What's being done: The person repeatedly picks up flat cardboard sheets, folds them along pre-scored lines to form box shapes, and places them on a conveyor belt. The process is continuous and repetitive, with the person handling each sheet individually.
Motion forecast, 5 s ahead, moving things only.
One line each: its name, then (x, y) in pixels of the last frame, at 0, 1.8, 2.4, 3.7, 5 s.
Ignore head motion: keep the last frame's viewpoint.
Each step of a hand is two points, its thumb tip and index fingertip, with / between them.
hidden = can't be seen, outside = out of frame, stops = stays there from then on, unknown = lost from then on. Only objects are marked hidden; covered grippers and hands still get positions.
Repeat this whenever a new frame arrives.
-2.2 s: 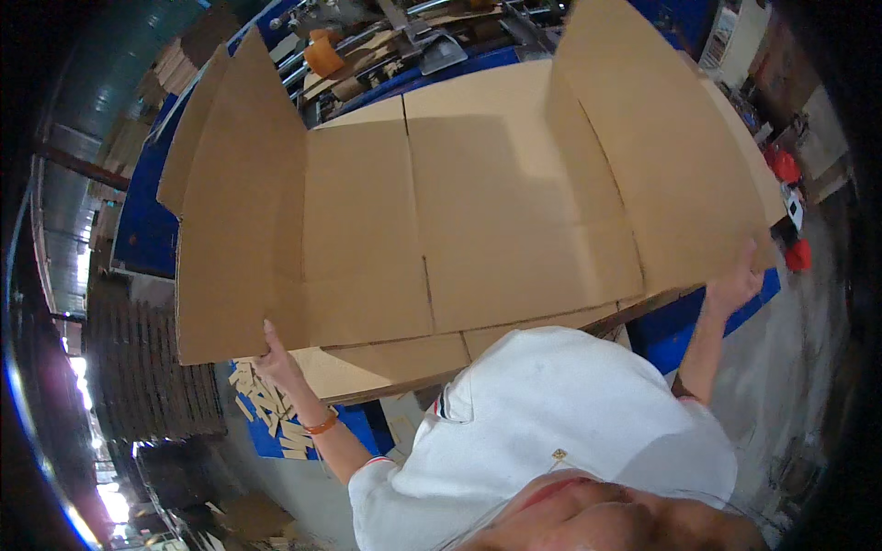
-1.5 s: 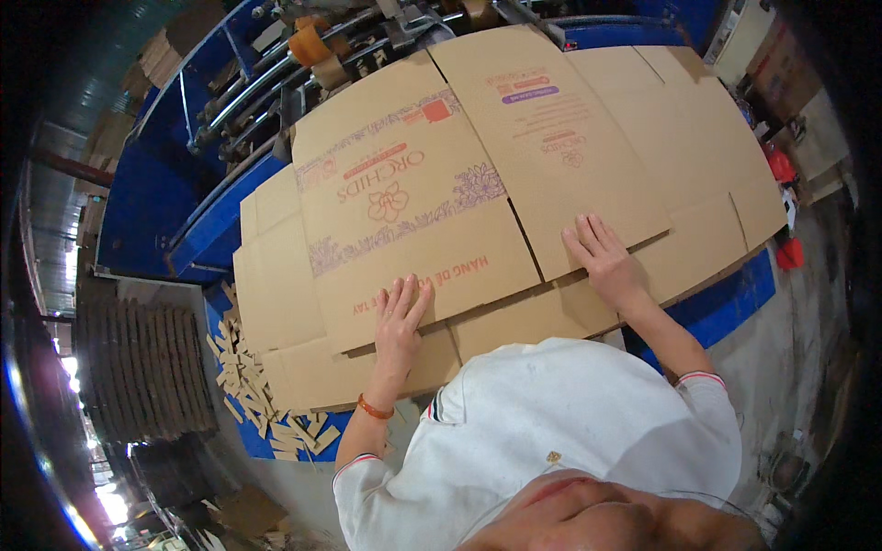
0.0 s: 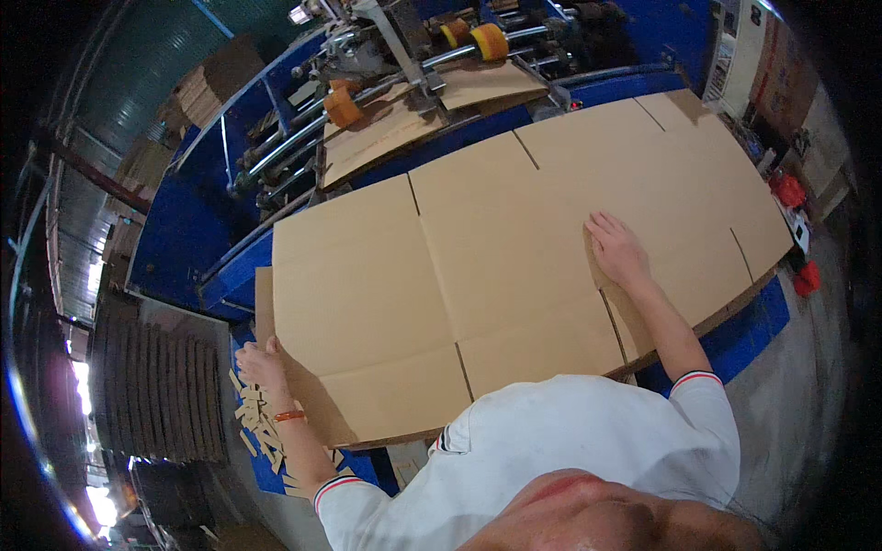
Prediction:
printed cardboard box sheet: (517, 248) (479, 240) (455, 225) (397, 121) (397, 121)
printed cardboard box sheet: hidden (497, 356) (497, 356) (464, 271) (457, 284)
left hand: (268, 341)/(252, 351) (421, 369)/(435, 337) (412, 327)/(422, 299) (275, 349)/(264, 359) (260, 389)/(245, 377)
right hand: (597, 238)/(592, 223) (577, 319)/(561, 295) (572, 272)/(545, 254) (538, 163)/(542, 140) (749, 299)/(744, 293)

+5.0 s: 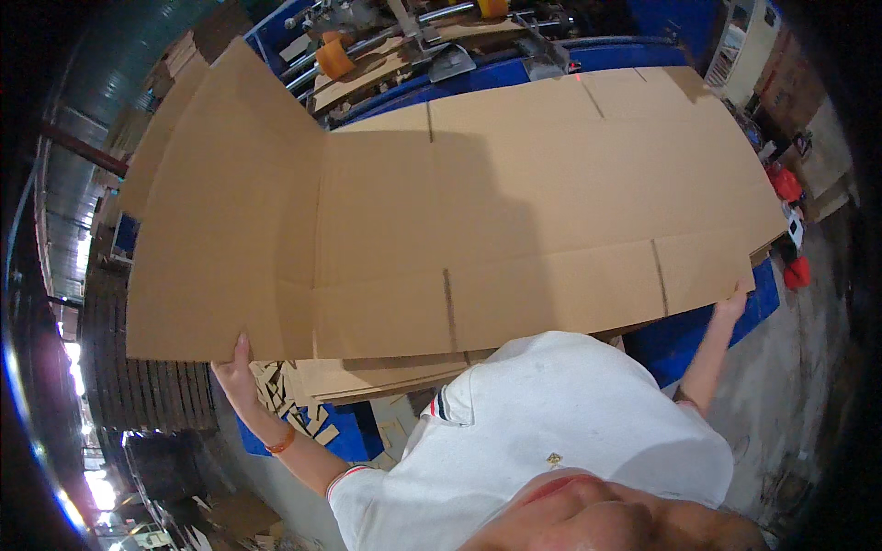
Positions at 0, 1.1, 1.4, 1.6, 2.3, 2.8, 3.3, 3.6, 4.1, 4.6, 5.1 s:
printed cardboard box sheet: (448, 220) (462, 178) (447, 193) (453, 203) (469, 197) (461, 187) (430, 116) (387, 78) stops
left hand: (242, 337)/(227, 327) (415, 316)/(431, 276) (316, 200)/(318, 217) (307, 199)/(320, 218) (313, 201)/(314, 222) (443, 319)/(416, 274) (413, 197)/(389, 168) (302, 209)/(275, 212) (291, 195)/(289, 207) (282, 191)/(275, 193) (227, 255)/(244, 268)
right hand: (743, 277)/(738, 270) (564, 264)/(548, 230) (611, 102)/(598, 114) (600, 94)/(590, 112) (577, 99)/(589, 110) (559, 281)/(559, 235) (528, 152)/(524, 120) (522, 152)/(521, 131) (545, 141)/(541, 129) (561, 136)/(554, 127) (561, 132)/(555, 125)

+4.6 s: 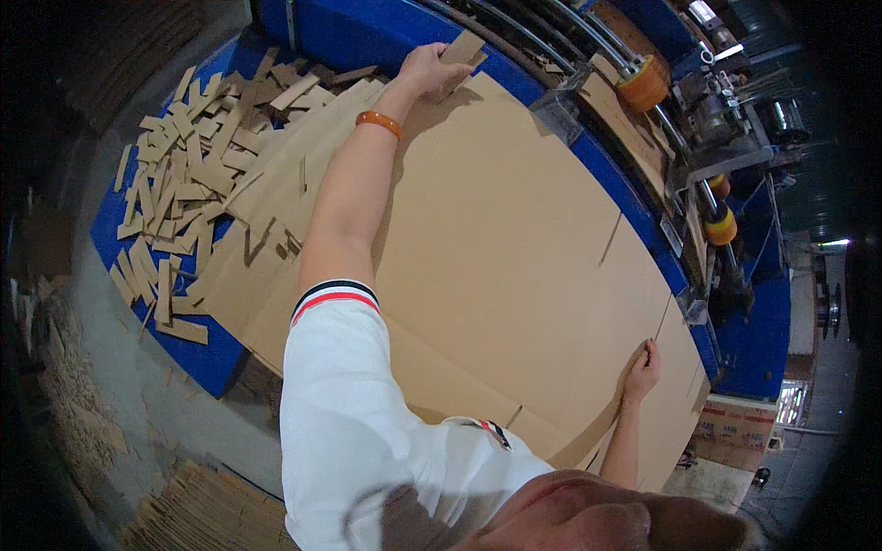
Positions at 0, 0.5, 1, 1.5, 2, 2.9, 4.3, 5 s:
printed cardboard box sheet: (524, 269) (524, 269) (524, 269) (551, 317) (642, 402) (645, 444) (702, 306) (752, 315)
printed cardboard box sheet: hidden hidden hidden hidden hidden (384, 396) (384, 396) (584, 349)
left hand: (473, 72)/(453, 56) (324, 24)/(307, 55) (421, 63)/(391, 69) (378, 107)/(351, 95) unknown
right hand: (645, 353)/(649, 342) (647, 351)/(649, 340) (645, 355)/(648, 344) (634, 338)/(638, 331) (593, 379)/(610, 363) (611, 512)/(619, 511) (641, 343)/(659, 325) (602, 398)/(612, 384)

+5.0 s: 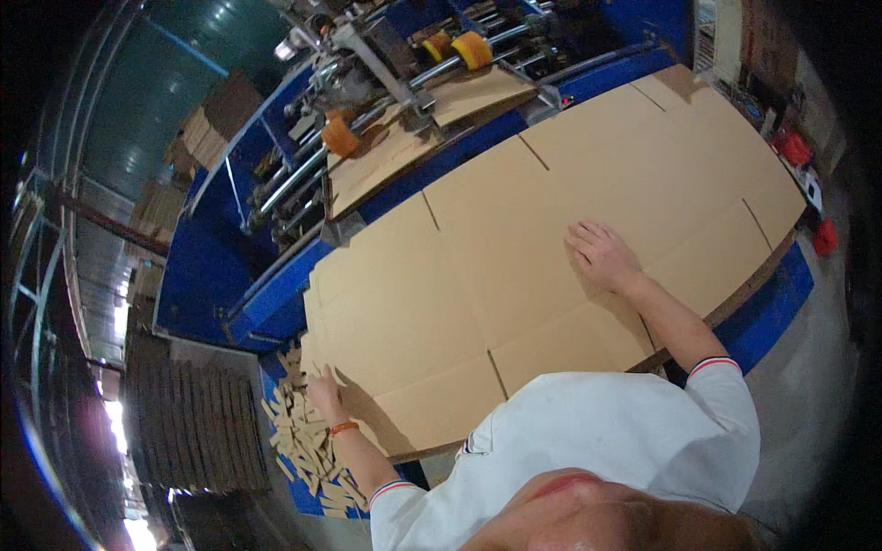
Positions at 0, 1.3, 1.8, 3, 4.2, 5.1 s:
printed cardboard box sheet: (531, 255) (485, 297) (482, 285) (422, 170) (412, 133) hidden
printed cardboard box sheet: hidden hidden (688, 213) (688, 213) (518, 279) (489, 292)
left hand: (325, 363)/(318, 378) (306, 418)/(291, 409) (355, 396)/(343, 389) (386, 285)/(364, 269) (308, 431)/(311, 437) (294, 429)/(282, 420)
right hand: (582, 255)/(573, 238) (782, 270)/(777, 265) (700, 266)/(705, 250) (548, 191)/(542, 162) (630, 270)/(628, 249) (785, 274)/(778, 267)

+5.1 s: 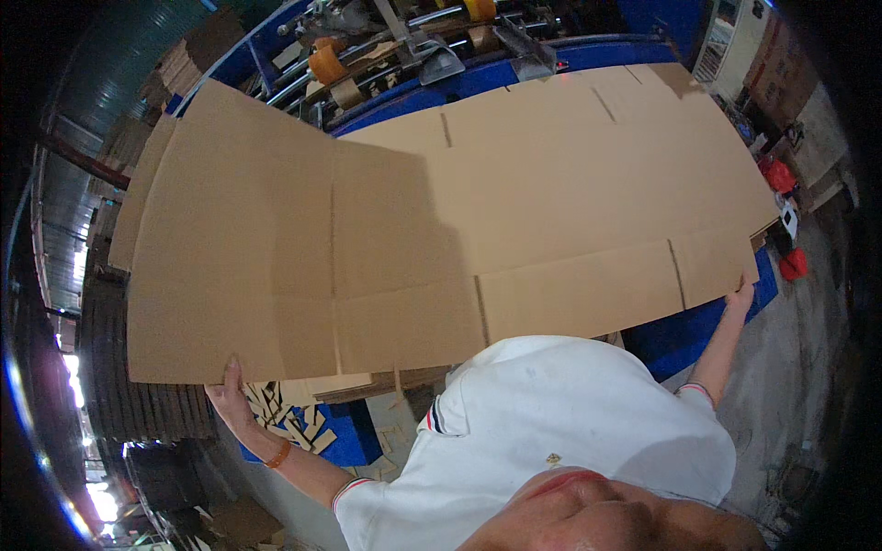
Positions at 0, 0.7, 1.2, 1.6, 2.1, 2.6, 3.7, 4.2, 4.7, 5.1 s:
printed cardboard box sheet: (448, 234) (458, 185) (462, 182) (466, 214) (474, 214) (460, 213) (484, 198) (468, 213) (469, 202) (459, 192)
left hand: (239, 360)/(226, 352) (411, 301)/(420, 262) (422, 285)/(440, 254) (415, 341)/(433, 305) (444, 151)/(443, 156) (479, 108)/(473, 111) (474, 168)/(480, 174) (490, 182)/(473, 164) (461, 336)/(461, 290) (428, 289)/(443, 257)
right hand: (746, 266)/(739, 259) (623, 202)/(619, 179) (552, 256)/(537, 228) (577, 303)/(554, 277) (549, 215)/(542, 196) (546, 105)/(553, 125) (582, 158)/(576, 173) (563, 181)/(571, 152) (574, 312)/(571, 258) (564, 261)/(557, 217)

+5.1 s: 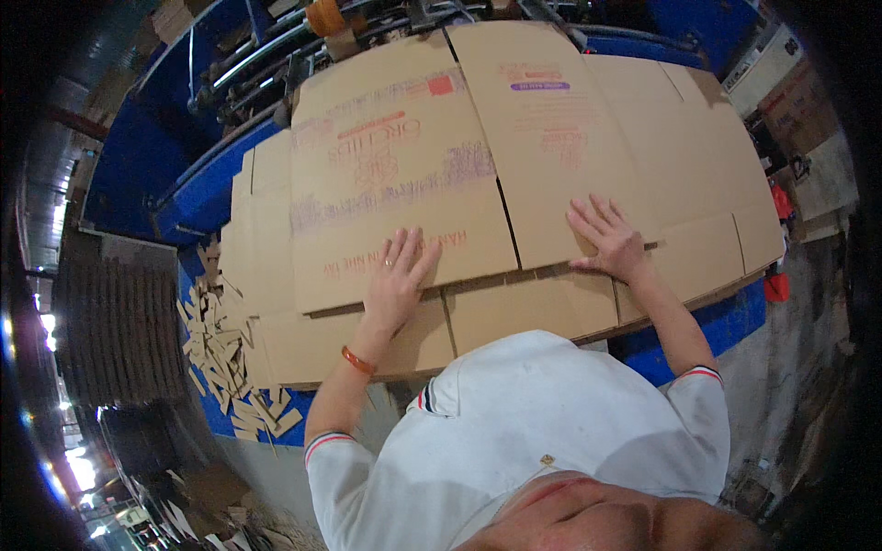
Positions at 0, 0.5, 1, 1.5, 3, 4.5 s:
printed cardboard box sheet: (462, 165) (442, 119) (425, 61) (410, 33) hidden hidden
printed cardboard box sheet: (531, 303) (531, 303) (531, 303) (429, 211) (426, 188) (456, 220)
left hand: (412, 273)/(435, 240) (409, 186)/(420, 161) (375, 144)/(357, 118) (257, 254)/(245, 268) (272, 137)/(256, 140) (294, 366)/(283, 369)
right hand: (571, 262)/(572, 212) (556, 174)/(550, 131) (563, 96)/(583, 66) (567, 103)/(577, 83) (604, 109)/(604, 100) (716, 240)/(727, 239)

